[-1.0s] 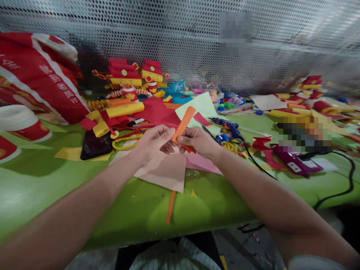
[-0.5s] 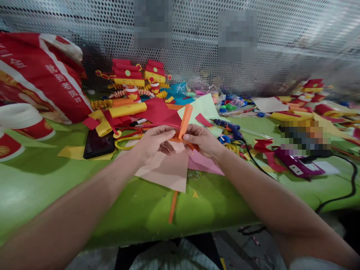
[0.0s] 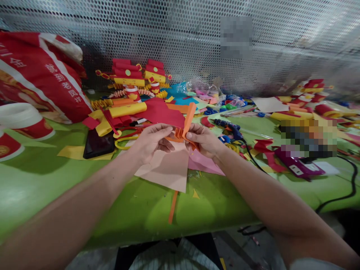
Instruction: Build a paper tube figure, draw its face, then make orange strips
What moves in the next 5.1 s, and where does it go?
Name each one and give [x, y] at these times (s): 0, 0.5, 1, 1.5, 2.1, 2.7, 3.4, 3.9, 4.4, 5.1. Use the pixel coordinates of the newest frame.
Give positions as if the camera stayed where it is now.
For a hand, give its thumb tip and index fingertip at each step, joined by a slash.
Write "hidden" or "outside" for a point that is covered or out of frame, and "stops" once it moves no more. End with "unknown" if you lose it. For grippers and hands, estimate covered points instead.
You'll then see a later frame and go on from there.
wide orange paper strip: [188, 122] [184, 123] [182, 124] [184, 125] [181, 145] [177, 145] [176, 145] [175, 146] stops
left hand: [177, 129]/[174, 132] [182, 138]/[182, 136] [180, 138]/[180, 140] [181, 139]/[180, 142] [179, 138]/[181, 143] [177, 130]/[176, 138] [182, 136]/[182, 137] [177, 137]/[180, 139] [176, 138]/[180, 139] [180, 142]/[181, 141]
right hand: [186, 136]/[185, 133] [178, 139]/[179, 135] [176, 138]/[179, 135] [180, 137]/[181, 134] [181, 140]/[173, 142] [179, 140]/[170, 137] [182, 136]/[176, 133] [180, 136]/[175, 135] [181, 135]/[176, 136] [180, 134]/[179, 141]

